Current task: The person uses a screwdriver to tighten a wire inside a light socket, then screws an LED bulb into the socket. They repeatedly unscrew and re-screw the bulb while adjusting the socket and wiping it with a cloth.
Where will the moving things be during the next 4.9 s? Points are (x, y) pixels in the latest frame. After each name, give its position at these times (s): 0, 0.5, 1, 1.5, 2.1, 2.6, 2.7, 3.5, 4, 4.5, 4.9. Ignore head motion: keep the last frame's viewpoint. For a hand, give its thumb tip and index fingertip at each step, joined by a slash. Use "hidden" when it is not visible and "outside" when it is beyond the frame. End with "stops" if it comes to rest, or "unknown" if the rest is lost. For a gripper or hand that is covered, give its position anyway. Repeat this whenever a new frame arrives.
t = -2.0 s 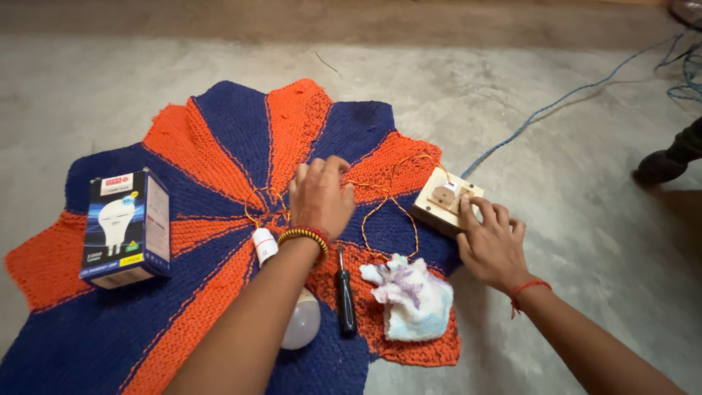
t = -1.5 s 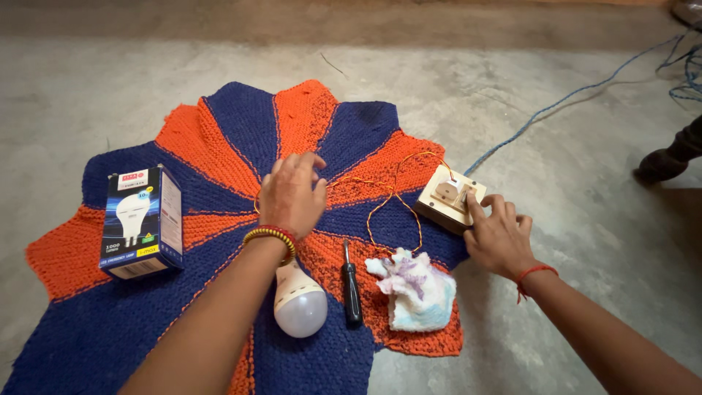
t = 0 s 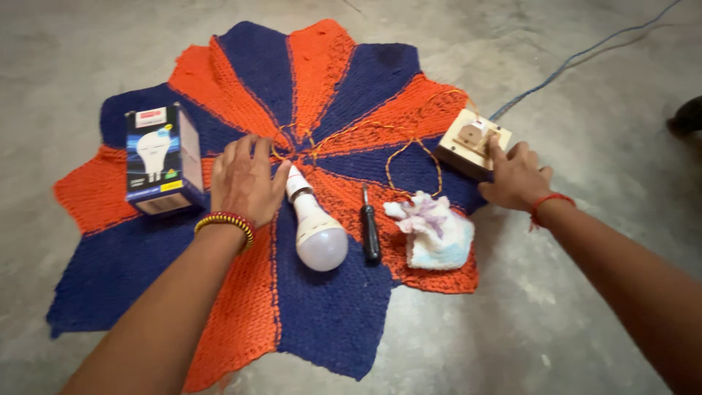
white LED bulb: (318, 236) (318, 236) (318, 236) (318, 236) (318, 236) (318, 236) (318, 236) (318, 236) (318, 236) (318, 217) (324, 207)
left hand: (289, 164)/(268, 140) (337, 154)/(313, 118) (333, 149)/(312, 122) (333, 148)/(313, 122) (331, 149)/(310, 125) (328, 150)/(306, 127) (328, 149)/(306, 128) (317, 143)/(297, 132) (291, 173)/(288, 189) (299, 164)/(301, 180) (296, 149)/(307, 160)
right hand: (480, 191)/(493, 139) (480, 190)/(488, 140) (480, 189)/(494, 137) (480, 170)/(491, 138) (480, 185)/(491, 138) (485, 184)/(494, 135) (484, 186)/(494, 135) (483, 177)/(488, 140) (312, 209)/(344, 190) (301, 247)/(333, 201) (312, 238)/(334, 192)

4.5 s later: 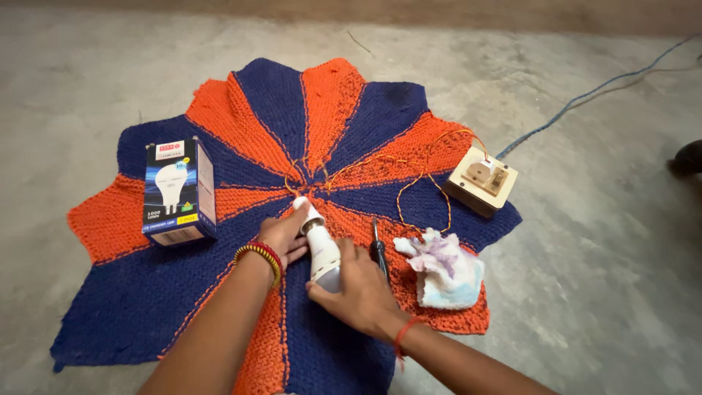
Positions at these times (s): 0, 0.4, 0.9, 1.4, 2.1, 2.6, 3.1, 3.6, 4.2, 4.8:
white LED bulb: (326, 261) (334, 254) (336, 253) (349, 255) (310, 273) stops
black-handled screwdriver: (380, 253) (380, 253) (380, 253) hidden hidden (381, 213) (335, 239) (323, 237) (308, 234) (311, 233)
left hand: (307, 204)/(308, 219) (303, 190)/(314, 200) (301, 190)/(314, 200) (286, 191)/(298, 198) (298, 189)/(313, 206) (303, 194)/(325, 205) (307, 195)/(327, 204) (307, 193)/(321, 202) (293, 195)/(310, 200) (292, 193)/(312, 201)
right hand: (308, 290)/(340, 244) (321, 283)/(342, 236) (321, 279)/(344, 240) (336, 282)/(358, 245) (359, 275)/(365, 232) (377, 220)/(392, 208) (339, 254)/(336, 233) (328, 247)/(330, 232) (333, 243)/(311, 219) (335, 246)/(324, 221)

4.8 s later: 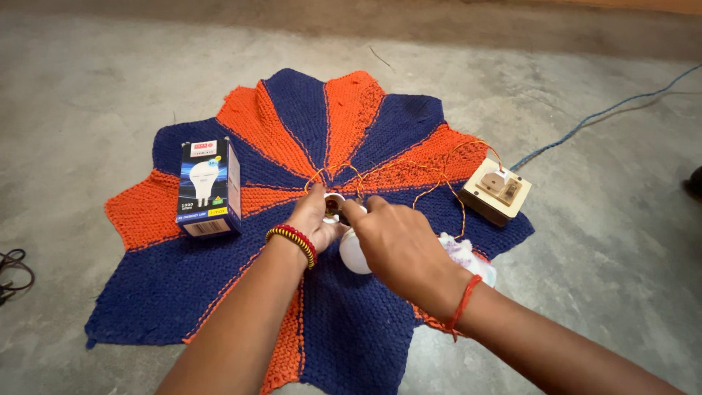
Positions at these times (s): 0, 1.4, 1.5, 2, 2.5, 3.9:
black-handled screwdriver: (343, 217) (349, 224) (348, 222) (346, 224) (362, 222) (352, 217)
right hand: (365, 232)/(355, 208) (374, 238)/(367, 224) (373, 239)/(364, 224) (357, 240)/(362, 223) (359, 234)/(363, 212) (348, 225)/(353, 217)

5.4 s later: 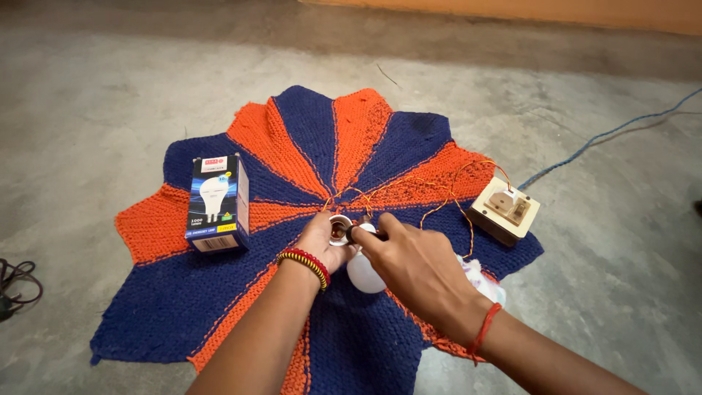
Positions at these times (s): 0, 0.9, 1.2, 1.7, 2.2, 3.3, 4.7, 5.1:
left hand: (329, 214)/(342, 218) (326, 205)/(339, 210) (327, 209)/(343, 214) (327, 210)/(338, 213) (328, 210)/(340, 214) (327, 201)/(342, 207) (335, 205)/(344, 210) (329, 200)/(340, 203)
right hand: (372, 253)/(362, 233) (360, 254)/(366, 241) (360, 255)/(366, 242) (359, 249)/(371, 238) (363, 245)/(373, 237) (355, 256)/(372, 238) (361, 246)/(372, 229) (367, 250)/(359, 227)

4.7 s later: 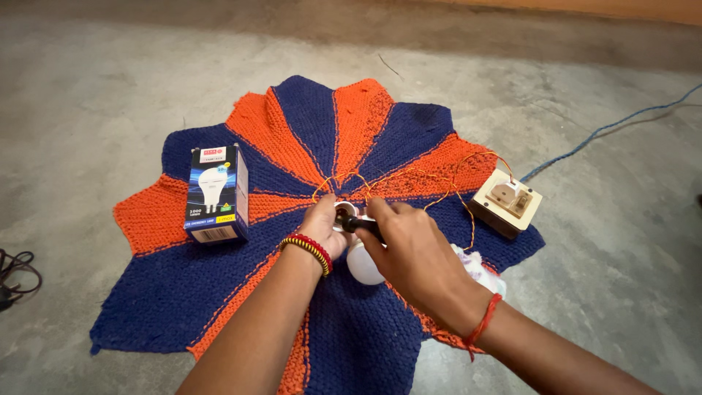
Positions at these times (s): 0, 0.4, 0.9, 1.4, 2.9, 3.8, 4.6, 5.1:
black-handled screwdriver: (360, 225) (357, 224) (361, 214) (364, 217) (356, 214) (359, 215) (355, 219) (366, 206)
left hand: (335, 196)/(344, 201) (330, 191)/(340, 194) (328, 198)/(336, 200) (328, 199)/(333, 200) (322, 190)/(332, 193) (326, 190)/(333, 193) (328, 187)/(338, 190) (331, 190)/(341, 191)
right hand: (362, 237)/(374, 220) (368, 240)/(360, 217) (376, 233)/(365, 211) (366, 232)/(361, 206) (369, 224)/(365, 209) (367, 225)/(367, 207) (369, 232)/(360, 219) (374, 222)/(363, 195)

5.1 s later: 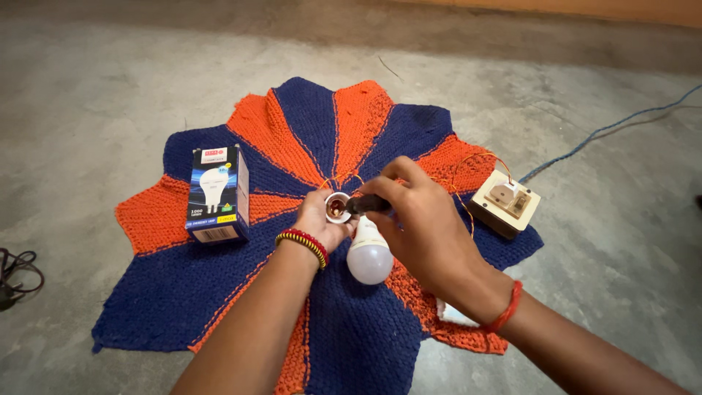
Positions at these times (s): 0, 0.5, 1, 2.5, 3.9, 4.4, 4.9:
black-handled screwdriver: (366, 204) (352, 208) (358, 217) (364, 214) (361, 213) (365, 210) (363, 217)
right hand: (374, 220)/(364, 193) (369, 225)/(359, 204) (359, 233)/(367, 215) (365, 226)/(367, 208) (366, 228)/(368, 205) (367, 211)/(380, 217) (368, 231)/(362, 204)

